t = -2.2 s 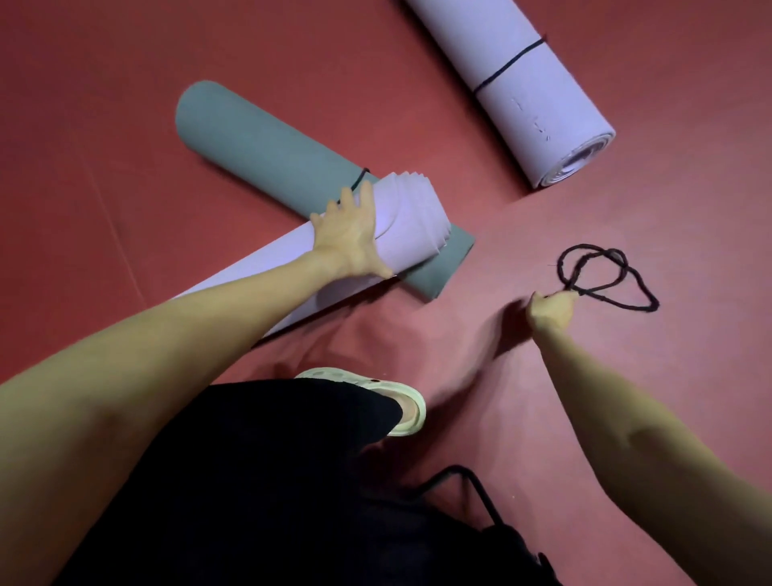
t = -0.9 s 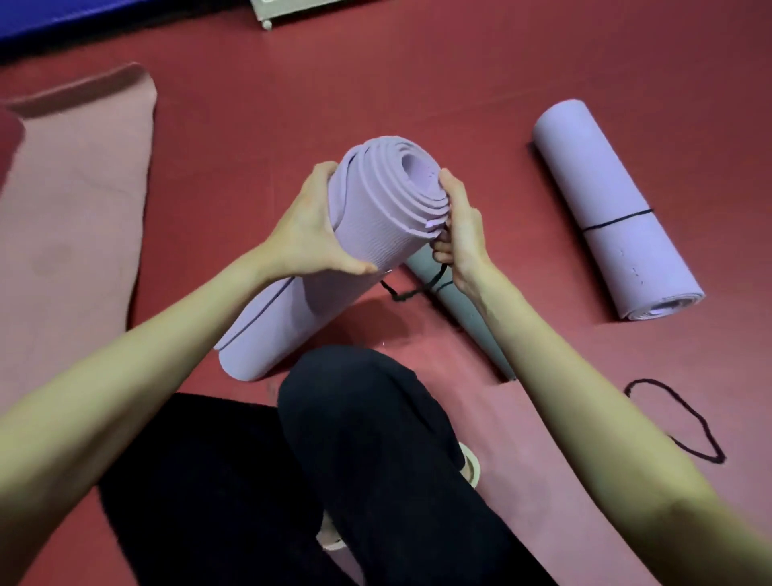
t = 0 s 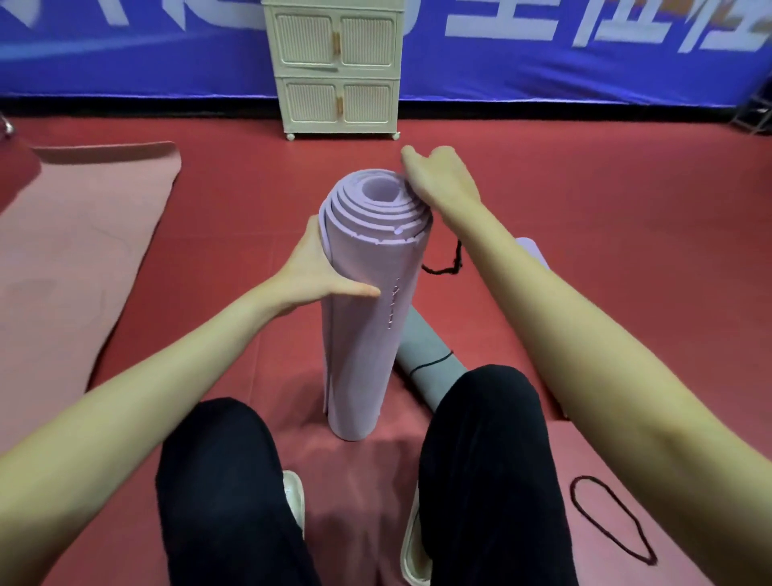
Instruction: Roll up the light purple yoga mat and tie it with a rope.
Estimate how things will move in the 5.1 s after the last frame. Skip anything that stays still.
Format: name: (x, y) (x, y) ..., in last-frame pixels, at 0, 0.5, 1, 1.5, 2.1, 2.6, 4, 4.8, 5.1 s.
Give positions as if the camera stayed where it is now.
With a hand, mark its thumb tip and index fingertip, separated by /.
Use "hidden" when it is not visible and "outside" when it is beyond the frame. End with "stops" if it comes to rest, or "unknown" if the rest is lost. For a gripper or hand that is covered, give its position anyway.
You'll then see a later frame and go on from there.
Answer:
light purple yoga mat: (372, 290) (363, 301) (356, 304) (355, 302) (351, 304) (343, 301) (354, 304) stops
black rope loop: (455, 263) (428, 275) (436, 220) (337, 163) (323, 191) (334, 223) (350, 274) (349, 361) (345, 368)
left hand: (382, 291)/(345, 208) (348, 201)/(367, 207) (333, 219)/(341, 216) (326, 214)/(330, 198) (324, 210)/(309, 205) (314, 221)/(294, 221) (301, 258)/(298, 266) (299, 352)/(302, 356) (299, 354)/(303, 359)
right hand: (403, 145)/(410, 172) (379, 165)/(388, 177) (363, 173)/(385, 183) (367, 158)/(358, 168) (355, 192)/(359, 194) (351, 265)/(386, 241) (406, 249)/(405, 258) (395, 349)/(401, 354) (387, 354)/(395, 359)

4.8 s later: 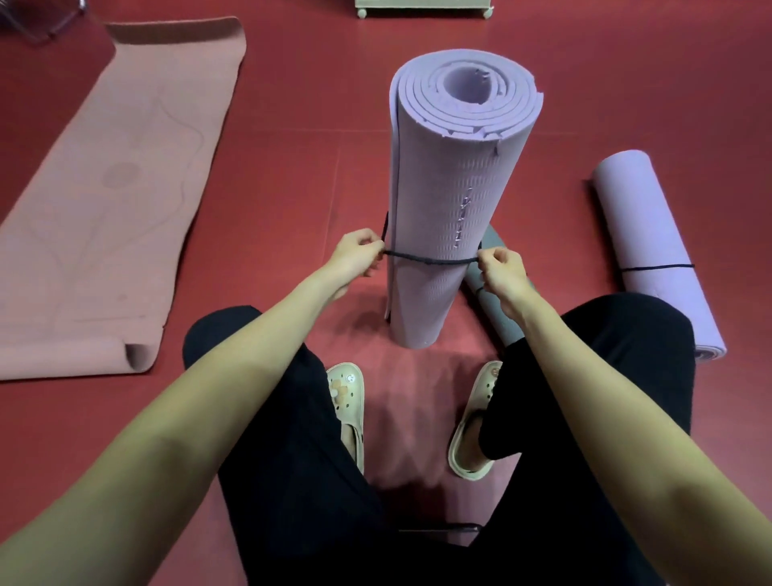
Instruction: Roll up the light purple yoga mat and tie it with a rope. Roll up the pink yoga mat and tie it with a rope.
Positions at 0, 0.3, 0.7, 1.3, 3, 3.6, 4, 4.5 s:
light purple yoga mat: (444, 199) (444, 199) (444, 199) (380, 179) (299, 271) stops
black rope loop: (432, 260) (427, 267) (436, 261) (382, 244) (341, 223) stops
pink yoga mat: (121, 193) (121, 193) (121, 193) (121, 193) (121, 193) (45, 295) (98, 288) (159, 280)
left hand: (376, 248)/(380, 251) (375, 251)/(380, 255) (360, 110)/(381, 171) (362, 128)/(364, 142) (190, 340)/(190, 332) (108, 365)/(117, 360) unknown
right hand: (478, 256)/(486, 262) (467, 261)/(477, 266) (556, 100)/(508, 157) (408, 115)/(401, 129) (244, 325)/(242, 313) (193, 347)/(186, 332) unknown

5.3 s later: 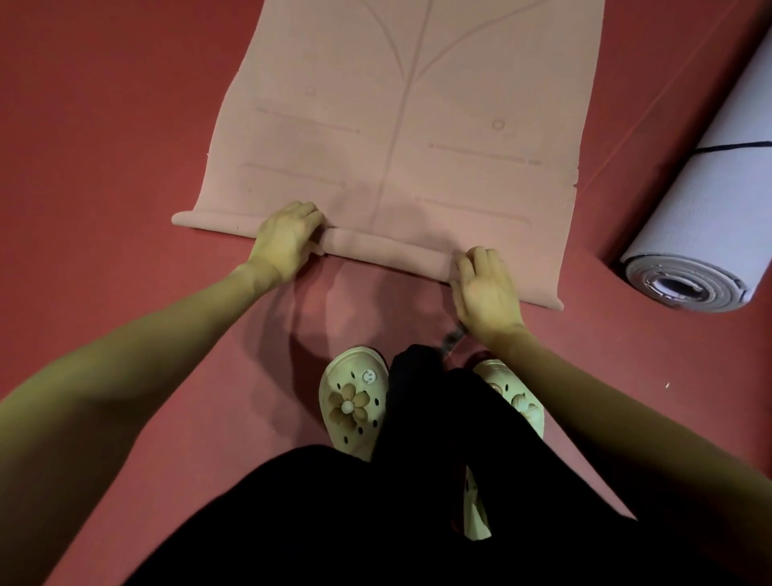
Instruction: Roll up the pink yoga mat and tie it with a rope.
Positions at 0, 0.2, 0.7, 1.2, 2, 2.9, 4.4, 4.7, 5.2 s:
pink yoga mat: (398, 157) (373, 168) (346, 177) (356, 177) (363, 181) (368, 170) (401, 152) (392, 149) (390, 130)
left hand: (313, 251)/(318, 232) (322, 268)/(318, 251) (324, 269)/(323, 259) (333, 250)/(316, 231) (331, 252)/(321, 245) (330, 234)/(329, 222) (340, 209)/(331, 205) (340, 223)/(329, 207) (339, 197)/(336, 188)
right hand: (468, 286)/(468, 264) (467, 300)/(461, 275) (452, 293)/(450, 288) (458, 286)/(453, 280) (457, 281)/(456, 267) (450, 254)/(456, 247) (441, 235)/(454, 227) (443, 232)/(451, 224) (445, 206)/(447, 210)

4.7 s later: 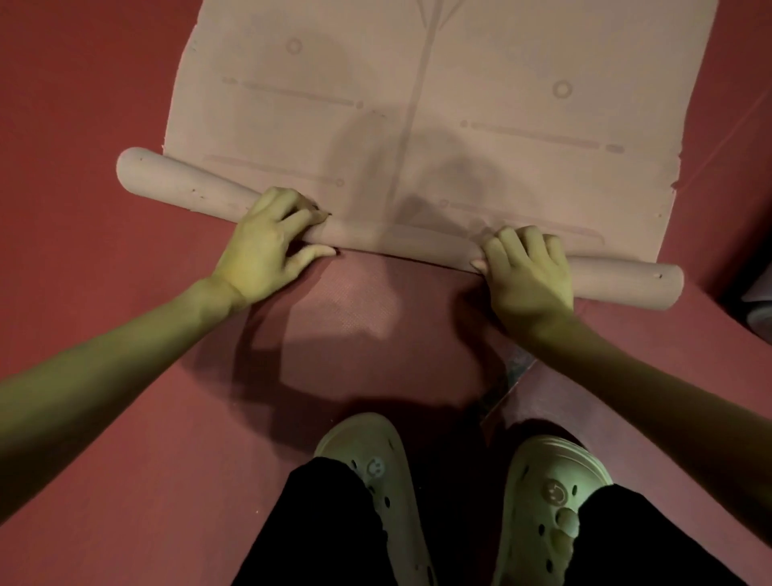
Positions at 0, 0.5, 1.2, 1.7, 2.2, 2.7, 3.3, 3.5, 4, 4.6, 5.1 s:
pink yoga mat: (410, 163) (414, 141) (424, 112) (424, 105) (432, 81) (436, 62) (429, 194) (428, 195) (433, 189) (433, 166) (437, 143)
left hand: (335, 241)/(320, 217) (334, 201)/(330, 188) (345, 193)/(334, 173) (347, 168)/(337, 144) (352, 150)/(335, 132) (349, 127)/(307, 115) (349, 263)/(304, 243) (351, 269)/(320, 244) (361, 267)/(349, 238) (368, 235)/(353, 208) (370, 184)/(349, 175)
right hand: (478, 253)/(489, 241) (482, 217)/(484, 220) (461, 197)/(479, 180) (454, 202)/(480, 182) (462, 165)/(474, 147) (446, 170)/(463, 142) (453, 303)/(464, 272) (454, 301)/(461, 270) (449, 291)/(464, 247) (452, 242)/(448, 221) (445, 231)/(477, 202)

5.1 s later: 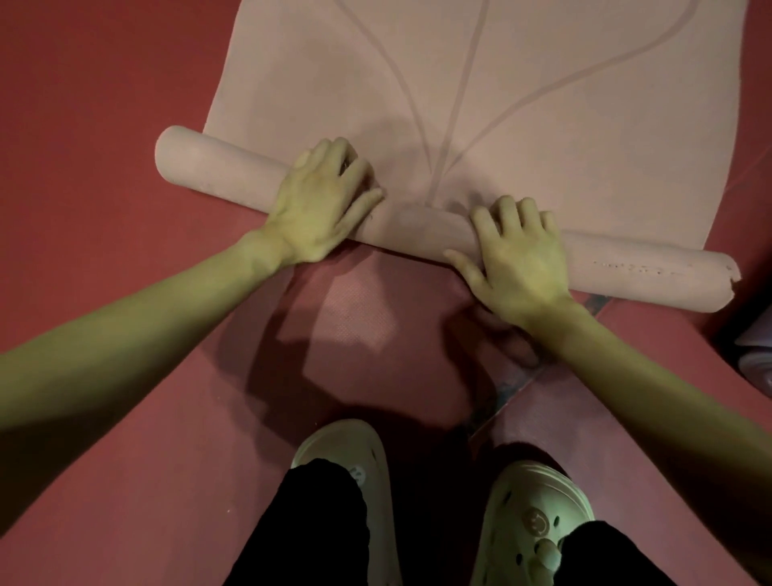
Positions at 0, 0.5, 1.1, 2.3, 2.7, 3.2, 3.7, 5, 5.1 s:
pink yoga mat: (452, 157) (461, 146) (467, 119) (448, 177) (447, 199) (451, 181) (455, 167) (472, 103) (472, 103)
left hand: (382, 190)/(362, 179) (379, 156)/(361, 167) (397, 132)/(369, 140) (376, 269)/(351, 214) (376, 299)/(358, 234) (376, 270)/(383, 218) (363, 257)/(375, 201) (383, 220)/(392, 126) (387, 206)/(395, 124)
right hand: (451, 244)/(485, 220) (466, 218)/(499, 190) (467, 179)/(503, 168) (463, 288)/(498, 244) (459, 295)/(483, 254) (470, 306)/(509, 246) (477, 270)/(497, 211) (490, 232)/(518, 134) (495, 234)/(517, 138)

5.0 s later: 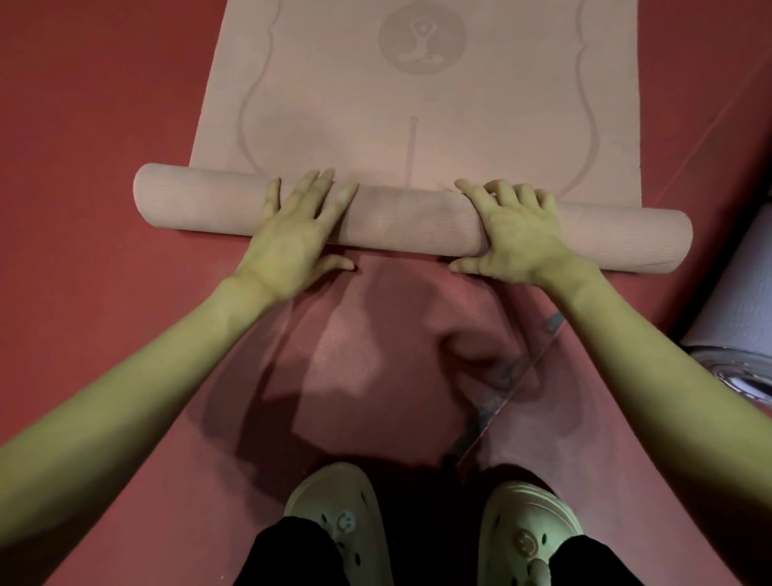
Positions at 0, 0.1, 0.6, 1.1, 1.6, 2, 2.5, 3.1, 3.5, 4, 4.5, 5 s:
pink yoga mat: (416, 157) (417, 157) (416, 216) (412, 241) (414, 227) (417, 212) (419, 186) (422, 163) (423, 155) (418, 239) (418, 230) (419, 215)
left hand: (350, 266)/(347, 183) (352, 253)/(351, 180) (354, 322)/(348, 258) (355, 348)/(349, 283) (360, 329)/(367, 251) (363, 308)/(362, 236) (362, 297)/(355, 215) (367, 271)/(360, 184) (380, 242)/(365, 166) (373, 345)/(353, 269) (374, 336)/(372, 257) (370, 329)/(371, 237)
right hand: (449, 267)/(462, 178) (454, 268)/(461, 182) (466, 337)/(457, 255) (461, 361)/(445, 288) (465, 331)/(461, 250) (462, 313)/(463, 234) (451, 271)/(461, 215) (463, 240)/(470, 179) (449, 247)/(456, 173) (447, 352)/(442, 267) (446, 328)/(458, 257) (444, 311)/(459, 237)

